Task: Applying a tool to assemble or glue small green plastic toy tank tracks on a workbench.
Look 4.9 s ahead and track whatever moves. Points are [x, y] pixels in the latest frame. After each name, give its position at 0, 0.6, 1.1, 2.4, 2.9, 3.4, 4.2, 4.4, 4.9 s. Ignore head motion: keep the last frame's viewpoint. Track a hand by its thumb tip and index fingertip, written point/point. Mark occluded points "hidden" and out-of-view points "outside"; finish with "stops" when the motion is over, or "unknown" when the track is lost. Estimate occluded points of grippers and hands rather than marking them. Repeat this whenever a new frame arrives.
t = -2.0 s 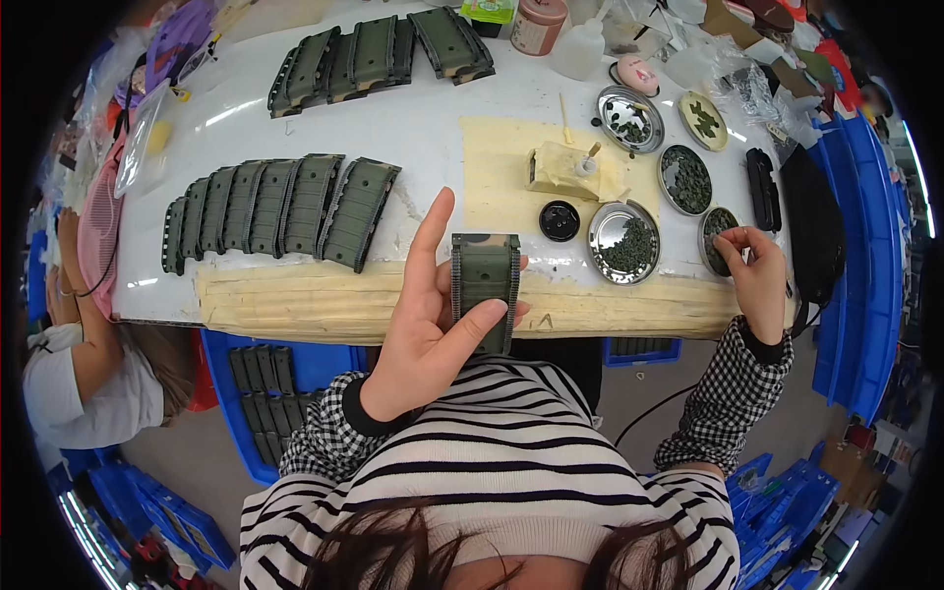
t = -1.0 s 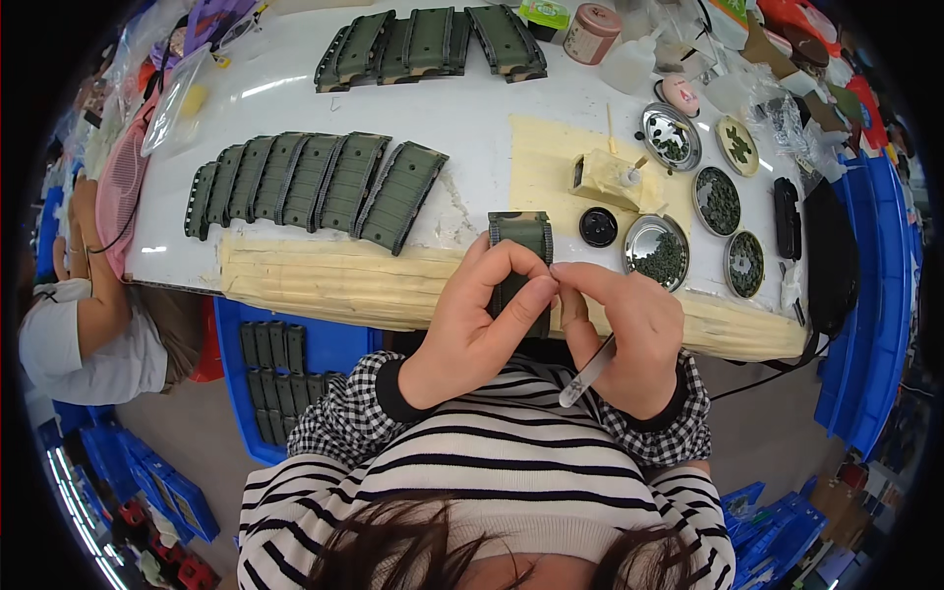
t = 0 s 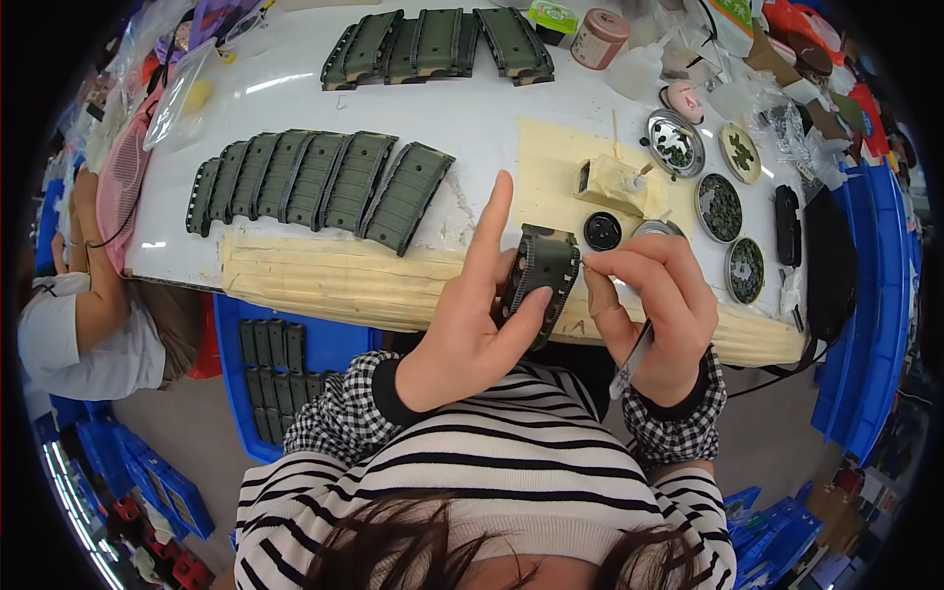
green camouflage toy tank track piece: [541, 283] [546, 288] [551, 290] [534, 311] [534, 307] [534, 281] [542, 292] [527, 282] [506, 296]
metal tweezers: [631, 361] [587, 357] [597, 376] [703, 292] [721, 281] [722, 301] [712, 293] [705, 242] [704, 311]
thin glue applicator needle: [643, 173] [643, 173] [643, 173] [641, 233] [663, 219] [669, 216] [656, 224] [666, 179] [648, 173]
left hand: [544, 295]/[496, 178] [542, 312]/[545, 214] [546, 314]/[556, 213] [525, 254]/[579, 248] [531, 264]/[576, 245] [527, 297]/[555, 223] [536, 302]/[571, 240] [531, 290]/[553, 231] [507, 248]/[558, 237]
right hand: [596, 276]/[603, 255] [584, 287]/[577, 246] [575, 295]/[570, 257] [651, 234]/[634, 223] [672, 214]/[663, 201] [678, 216]/[678, 205] [667, 226]/[656, 214] [678, 184]/[684, 176] [711, 312]/[663, 231]

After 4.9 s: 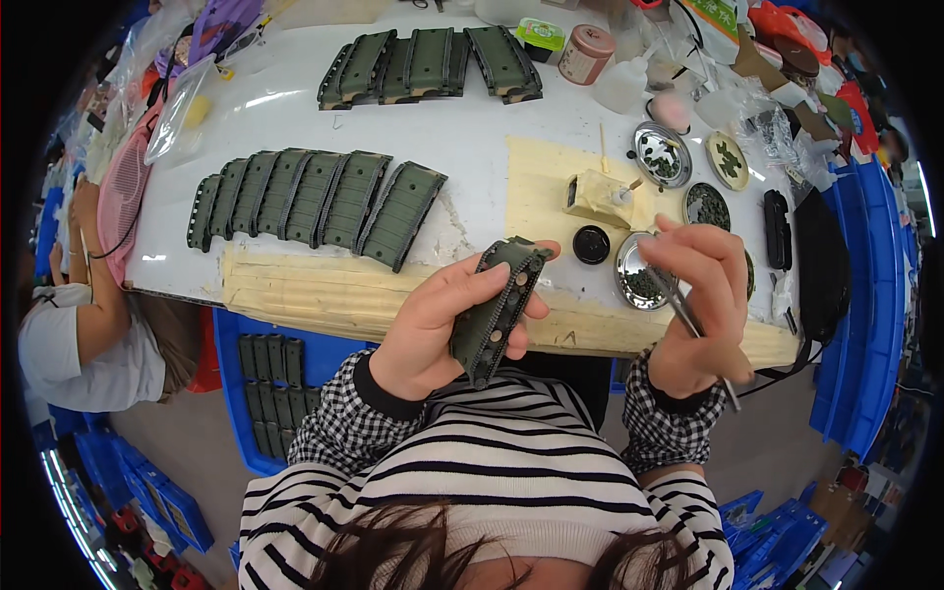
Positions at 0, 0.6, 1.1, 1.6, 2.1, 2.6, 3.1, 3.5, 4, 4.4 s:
green camouflage toy tank track piece: [497, 310] [498, 321] [498, 322] [499, 325] [499, 285] [512, 286] [520, 298] [372, 251] [190, 199] [201, 208]
metal tweezers: [687, 317] [651, 328] [649, 330] [650, 335] [689, 322] [643, 302] [620, 308] [658, 298] [645, 290] [641, 301]
left hand: [496, 263]/[547, 251] [499, 273]/[545, 263] [503, 276]/[545, 267] [506, 279]/[548, 270] [508, 293]/[510, 217] [520, 308]/[527, 231] [477, 255]/[540, 230] [430, 267]/[374, 204] [208, 188]/[186, 182] [227, 145]/[201, 130]
right hand: [693, 317]/[646, 242] [595, 330]/[602, 283] [595, 329]/[601, 287] [593, 329]/[597, 293] [639, 318]/[650, 278] [591, 314]/[600, 277] [547, 324]/[579, 292] [618, 301]/[630, 277] [615, 297]/[614, 284] [616, 302]/[613, 285]

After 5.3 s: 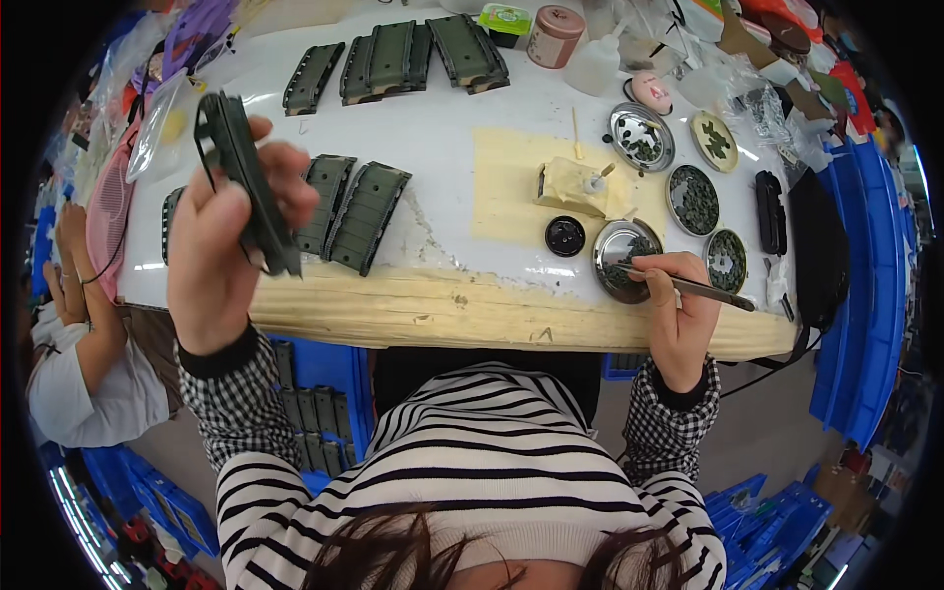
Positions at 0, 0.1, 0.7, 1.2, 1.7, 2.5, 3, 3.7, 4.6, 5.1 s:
green camouflage toy tank track piece: [248, 184] [293, 241] [485, 282] [506, 305] [507, 310] [510, 311] [466, 271] [454, 265] [460, 268] [462, 273]
metal tweezers: [686, 286] [680, 283] [688, 294] [619, 354] [582, 381] [585, 384] [647, 256] [664, 294] [625, 315] [621, 328]
left hand: [227, 192]/[269, 120] [291, 264]/[318, 169] [492, 280]/[507, 277] [497, 258]/[512, 300] [494, 260]/[516, 299] [499, 270]/[514, 304] [483, 284]/[486, 220] [446, 247]/[454, 214] [451, 249]/[461, 220] [454, 254]/[458, 231]
right hand: [641, 270]/[640, 265] [643, 265]/[636, 260] [641, 278]/[625, 271] [545, 372]/[548, 307] [539, 352]/[523, 320] [539, 351]/[525, 323] [603, 237]/[594, 235] [629, 264]/[607, 256] [574, 299]/[550, 283] [563, 303]/[543, 290]

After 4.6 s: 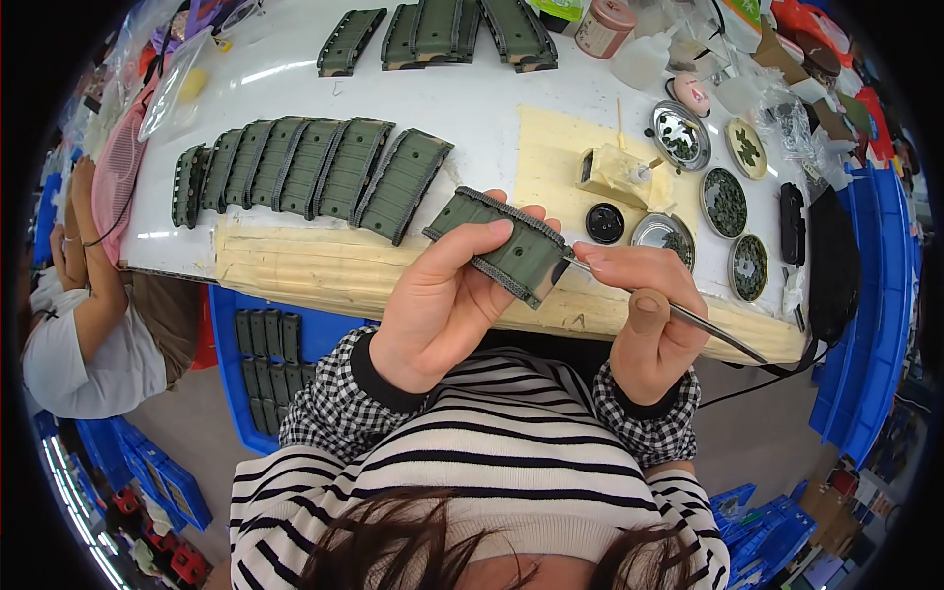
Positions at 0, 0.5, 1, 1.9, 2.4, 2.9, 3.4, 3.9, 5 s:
green camouflage toy tank track piece: [499, 246] [500, 251] [501, 257] [515, 261] [510, 252] [509, 254] [513, 257] [509, 222] [490, 232]
metal tweezers: [671, 307] [663, 320] [646, 340] [664, 365] [663, 358] [662, 357] [665, 353] [728, 319] [716, 279]
left hand: [495, 225]/[504, 197] [497, 231]/[500, 208] [493, 237]/[505, 207] [503, 240]/[526, 207] [500, 236]/[518, 195] [499, 237]/[518, 200] [504, 240]/[521, 206] [454, 184]/[516, 164] [494, 224]/[497, 170]
right hand: [623, 287]/[598, 268] [606, 290]/[590, 275] [585, 317]/[585, 291] [592, 371]/[597, 316] [590, 359]/[599, 308] [588, 353]/[593, 306] [594, 344]/[595, 305] [740, 344]/[677, 273] [685, 256]/[679, 253]

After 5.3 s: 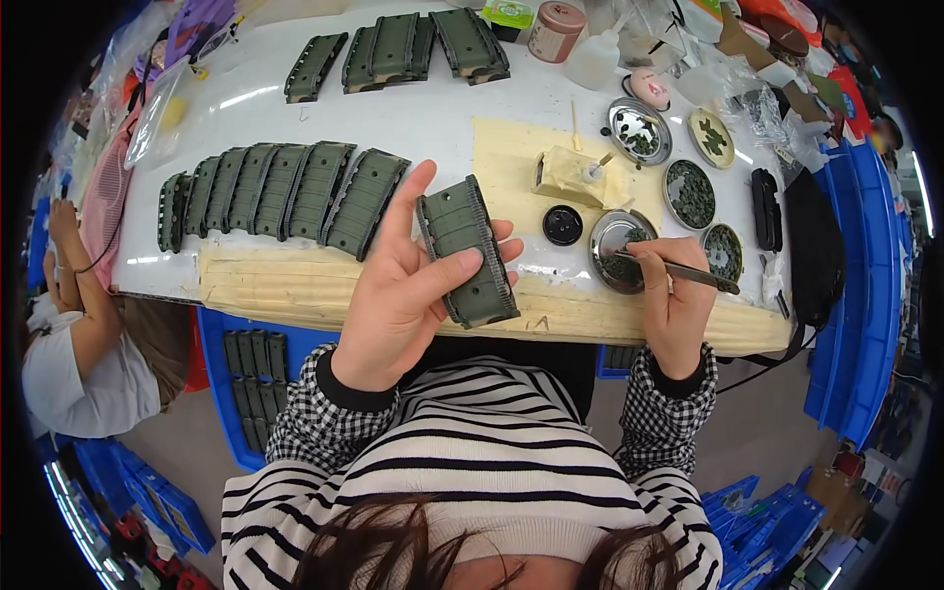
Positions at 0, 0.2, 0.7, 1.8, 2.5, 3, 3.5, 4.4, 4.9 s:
green camouflage toy tank track piece: [466, 252] [479, 267] [488, 276] [519, 306] [501, 274] [455, 243] [451, 235] [473, 223] [472, 222]
metal tweezers: [677, 270] [678, 270] [688, 274] [626, 301] [667, 270] [635, 253] [637, 253] [594, 335] [582, 349]
left hand: [473, 253]/[454, 174] [486, 259]/[475, 178] [480, 244]/[500, 262] [501, 250]/[511, 294] [494, 269]/[484, 180] [465, 249]/[459, 187] [452, 233]/[429, 168] [468, 207]/[453, 181] [468, 210]/[447, 179]
right hand: [639, 252]/[639, 251] [641, 250]/[640, 250] [653, 249]/[637, 250] [571, 297]/[551, 276] [631, 246]/[603, 239] [587, 233]/[583, 228] [591, 230]/[582, 228] [548, 307]/[527, 280] [520, 324]/[516, 287]

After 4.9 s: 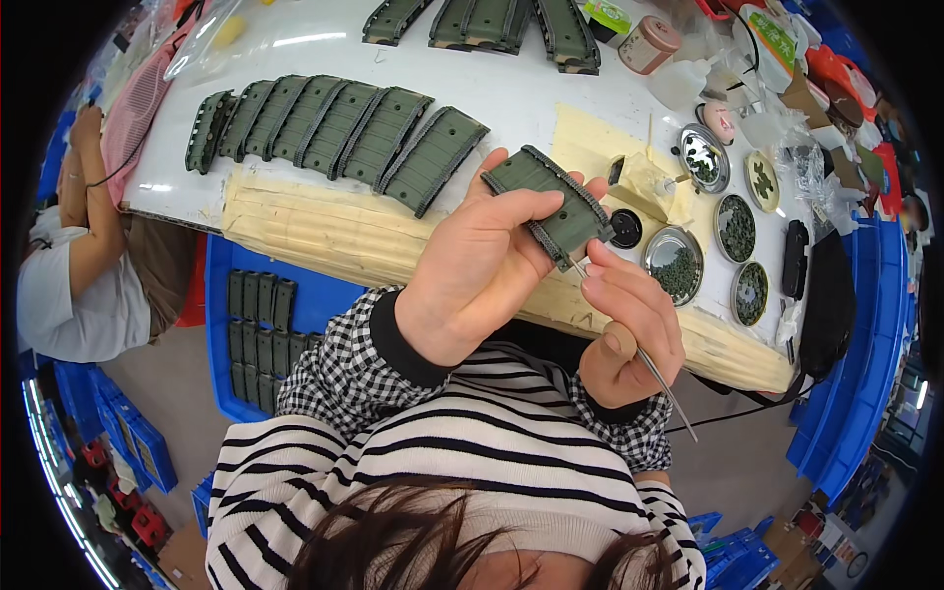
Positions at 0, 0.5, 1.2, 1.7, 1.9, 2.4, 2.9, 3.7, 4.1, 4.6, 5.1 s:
green camouflage toy tank track piece: [549, 205] [550, 205] [544, 186] [558, 188] [551, 185] [547, 183] [552, 186] [566, 184] [587, 182] [590, 187] [565, 240]
metal tweezers: [639, 351] [641, 351] [703, 358] [676, 347] [673, 341] [663, 353] [647, 368] [699, 325] [683, 257] [690, 250] [769, 315]
left hand: [550, 191]/[531, 156] [550, 193]/[536, 154] [480, 127]/[525, 118] [509, 141]/[527, 121] [505, 142]/[520, 117] [503, 141]/[518, 117] [490, 145]/[517, 120] [482, 115]/[550, 165] [528, 136]/[609, 170] [537, 146]/[606, 170] [547, 225]/[569, 171]
right hand: [582, 315]/[587, 279] [585, 323]/[596, 277] [713, 392]/[665, 302] [653, 346]/[629, 270] [647, 339]/[623, 269] [614, 328]/[610, 272] [572, 333]/[592, 279] [647, 287]/[671, 258] [617, 206]/[665, 194] [616, 208]/[666, 199] [772, 260]/[767, 248]

